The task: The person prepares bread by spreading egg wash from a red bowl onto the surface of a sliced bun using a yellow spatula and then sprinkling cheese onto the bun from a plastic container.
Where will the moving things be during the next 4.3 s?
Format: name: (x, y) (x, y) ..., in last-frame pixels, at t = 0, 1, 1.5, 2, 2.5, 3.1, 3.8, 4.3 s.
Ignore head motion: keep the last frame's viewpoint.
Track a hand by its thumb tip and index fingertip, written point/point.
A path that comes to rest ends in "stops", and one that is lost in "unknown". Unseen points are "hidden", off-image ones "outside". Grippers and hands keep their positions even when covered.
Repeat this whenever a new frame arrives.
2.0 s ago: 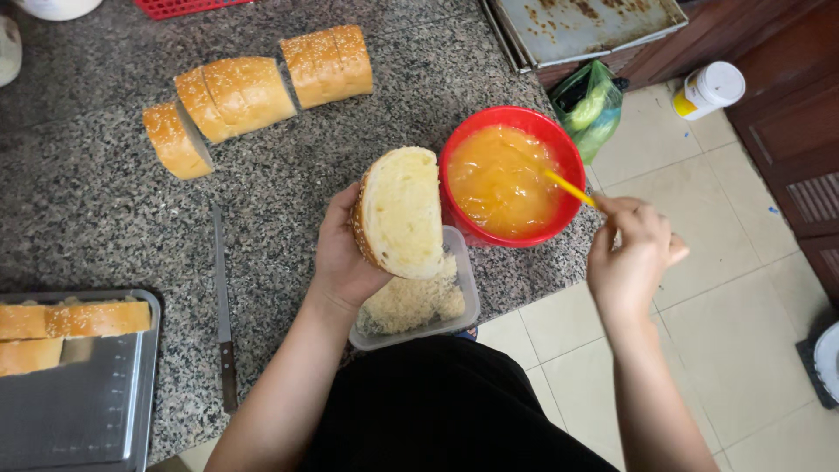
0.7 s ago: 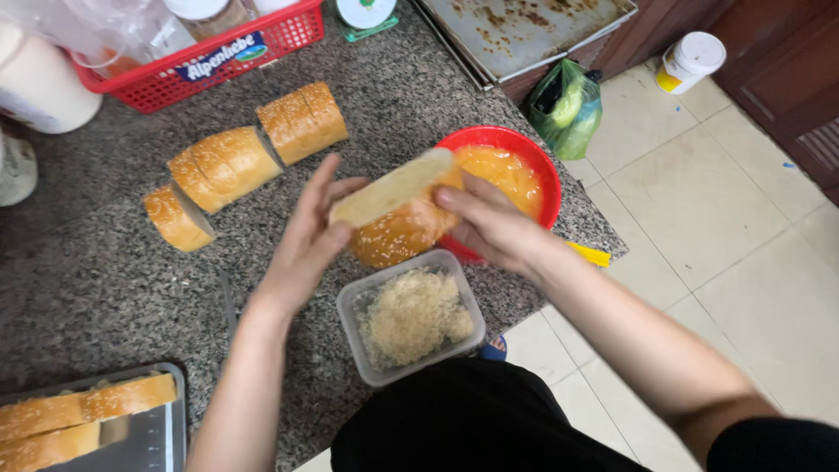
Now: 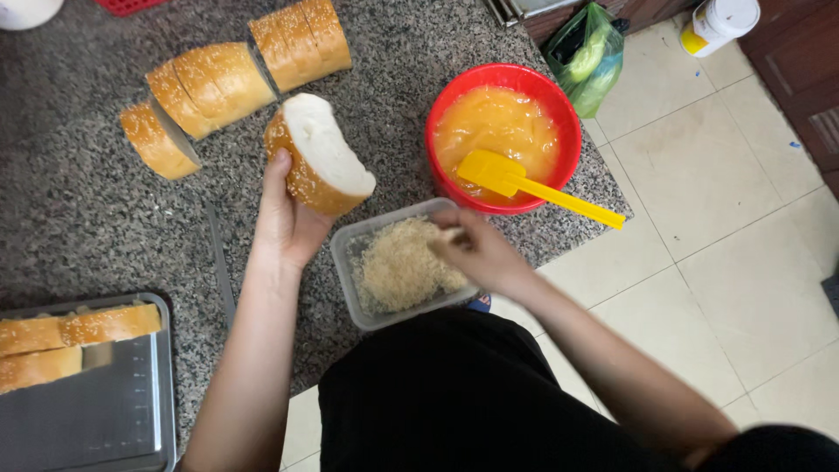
sesame bread slice: (319, 155) (366, 186) (373, 203) (371, 204) (373, 208) (373, 211) (384, 205) (372, 199)
yellow spatula: (522, 184) (502, 196) (511, 176) (482, 167) (497, 172) (488, 168) (434, 203) (445, 208)
clear plastic container of grated cheese: (404, 265) (302, 306) stops
left hand: (283, 155)/(315, 136) (323, 178)/(372, 165) (334, 191)/(372, 183) (332, 189)/(368, 177) (333, 189)/(368, 179) (337, 192)/(372, 183) (330, 186)/(394, 169) (317, 183)/(382, 164)
right hand: (436, 244)/(440, 217) (554, 232)/(554, 202) (571, 185)/(558, 177) (530, 165)/(525, 164) (554, 172)/(550, 167) (536, 170)/(535, 167) (505, 211)/(501, 193) (506, 214)/(497, 201)

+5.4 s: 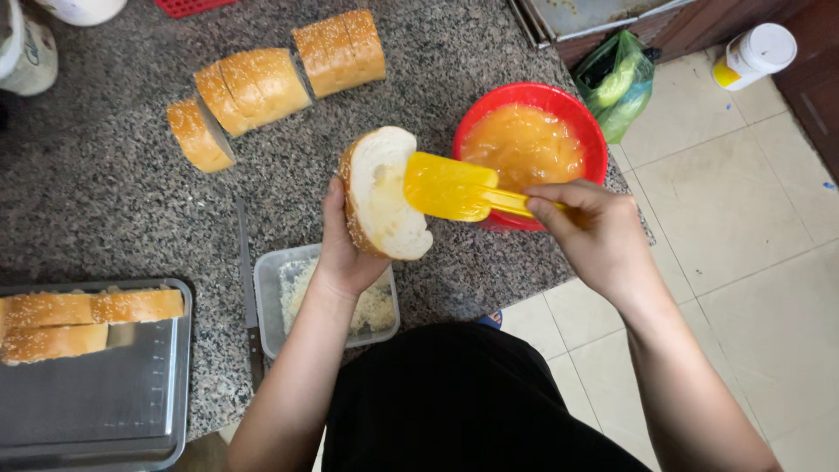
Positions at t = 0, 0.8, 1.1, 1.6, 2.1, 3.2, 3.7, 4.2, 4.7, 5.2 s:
sesame bread slice: (385, 194) (382, 190) (383, 197) (390, 206) (388, 210) (404, 201) (398, 194) (397, 205) stops
yellow spatula: (475, 193) (460, 197) (469, 166) (528, 169) (513, 169) (436, 194) (441, 194) (443, 188) (474, 144) (466, 154)
left hand: (327, 182)/(390, 160) (323, 174)/(386, 156) (329, 178)/(390, 160) (354, 185)/(392, 181) (358, 190)/(393, 186) (354, 182)/(410, 167) (345, 176)/(404, 159) (349, 182)/(402, 162) (352, 185)/(404, 170) (346, 180)/(398, 163)
right hand: (532, 208)/(528, 195) (527, 208)/(519, 194) (527, 187)/(520, 172) (570, 176)/(571, 175) (565, 174)/(564, 175) (511, 216)/(498, 199) (509, 207)/(503, 194) (497, 210)/(493, 194) (528, 173)/(529, 161) (528, 190)/(524, 188)

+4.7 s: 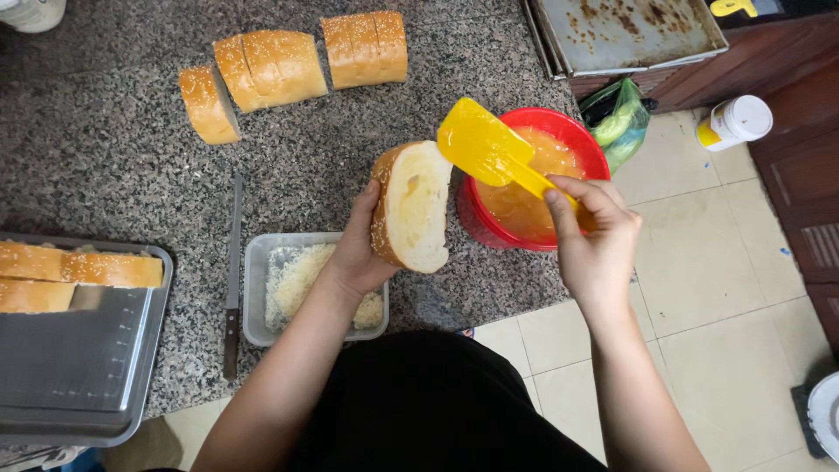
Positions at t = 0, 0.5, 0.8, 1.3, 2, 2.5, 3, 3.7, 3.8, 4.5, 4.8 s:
yellow spatula: (501, 157) (494, 166) (486, 186) (504, 198) (484, 187) (514, 166) (513, 167) (508, 169) (476, 202) (492, 192) (512, 204)
left hand: (372, 180)/(424, 172) (367, 174)/(420, 165) (373, 169)/(427, 162) (366, 162)/(421, 154) (388, 175)/(435, 165) (384, 181)/(432, 174) (382, 180)/(430, 172) (381, 178)/(428, 170) (379, 178)/(428, 169) (380, 172)/(431, 165) (365, 169)/(418, 158)
right hand: (550, 194)/(552, 182) (549, 210)/(547, 208) (550, 217)/(544, 202) (578, 237)/(561, 239) (529, 224)/(527, 207) (558, 202)/(555, 188) (548, 203)/(546, 191) (553, 201)/(551, 187) (535, 222)/(529, 207) (547, 215)/(541, 204) (557, 229)/(552, 216)

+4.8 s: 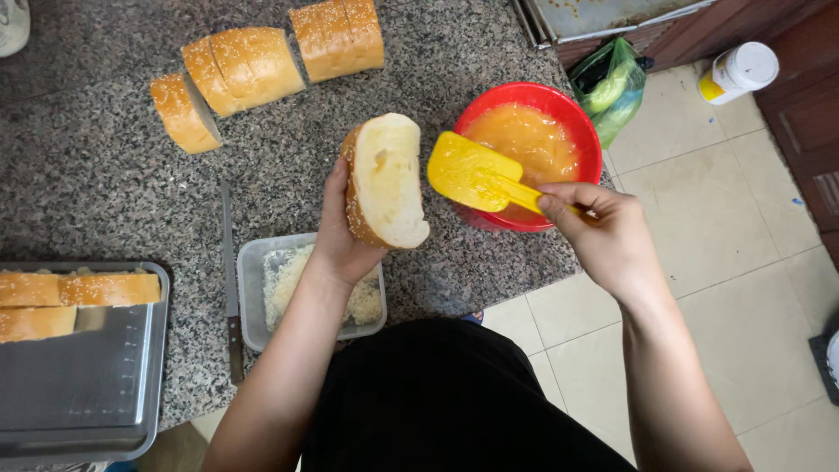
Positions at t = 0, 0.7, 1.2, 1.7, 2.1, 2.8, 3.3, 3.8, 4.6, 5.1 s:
sesame bread slice: (385, 181) (382, 191) (385, 199) (380, 196) (383, 182) (381, 175) (369, 170) (375, 176) (403, 198) (408, 200)
yellow spatula: (496, 182) (523, 158) (506, 156) (513, 163) (469, 189) (470, 201) (463, 218) (477, 183) (461, 188) (446, 207)
left hand: (339, 160)/(394, 143) (337, 170)/(384, 157) (347, 176)/(387, 167) (339, 172)/(381, 161) (337, 161)/(387, 145) (333, 156)/(382, 138) (325, 166)/(373, 143) (323, 164)/(381, 138) (365, 157)/(418, 154) (373, 159)/(423, 161)
right hand: (543, 204)/(537, 192) (566, 162)/(568, 160) (546, 155)/(548, 152) (563, 167)/(562, 164) (529, 221)/(526, 198) (521, 239)/(515, 220) (510, 244)/(502, 230) (534, 197)/(526, 182) (524, 196)/(510, 183) (513, 186)/(501, 180)

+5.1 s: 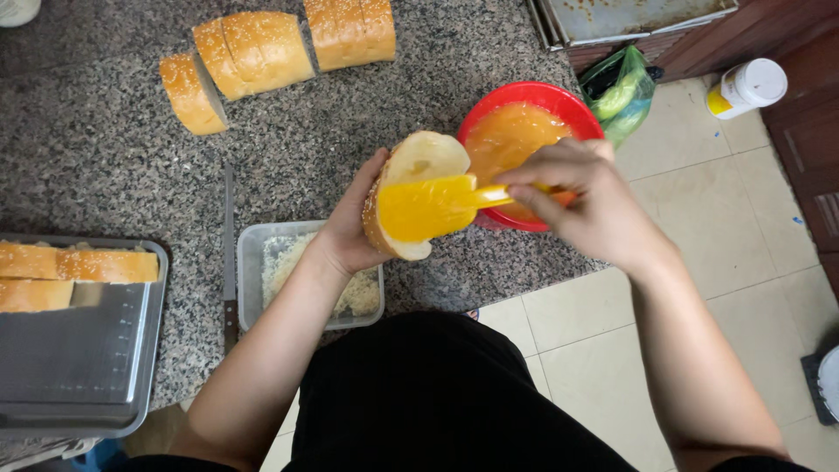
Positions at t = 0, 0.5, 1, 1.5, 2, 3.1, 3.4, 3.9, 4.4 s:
sesame bread slice: (413, 195) (404, 195) (330, 168) (285, 218) (332, 223) (399, 243) (398, 240) (340, 213) (325, 225)
yellow spatula: (452, 203) (554, 149) (544, 165) stops
clear plastic container of grated cheese: (311, 275) (311, 275) (311, 275) (371, 254) (348, 253) stops
left hand: (381, 152)/(431, 157) (369, 158)/(419, 158) (294, 154)/(328, 142) (243, 205)/(277, 182) (283, 209)/(336, 192) (361, 216)/(408, 206) (356, 214)/(405, 205) (292, 201)/(348, 184) (275, 213)/(328, 193)
right hand: (521, 185)/(509, 179) (600, 171)/(597, 162) (395, 272)/(394, 258) (429, 245)/(440, 213) (407, 244)/(408, 236) (401, 191)/(410, 182) (417, 201)/(414, 186) (434, 226)/(431, 217) (418, 250)/(421, 246)

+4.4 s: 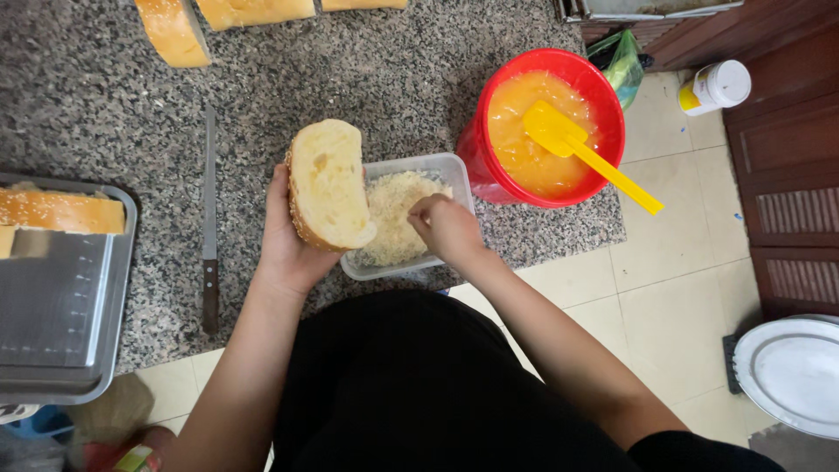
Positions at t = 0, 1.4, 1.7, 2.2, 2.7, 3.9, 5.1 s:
sesame bread slice: (329, 185) (382, 188) (378, 186) (361, 175) (384, 180) (391, 187) (386, 191)
left hand: (275, 165)/(334, 149) (331, 158)/(395, 148) (327, 158)/(395, 150) (305, 150)/(374, 136) (337, 149)/(395, 140) (345, 156)/(398, 150) (344, 161)/(402, 157)
right hand: (414, 222)/(416, 218) (414, 201)/(418, 191) (440, 216)/(444, 215) (464, 220)/(465, 204) (408, 223)/(411, 201) (391, 196)/(397, 178) (369, 199)/(383, 187)

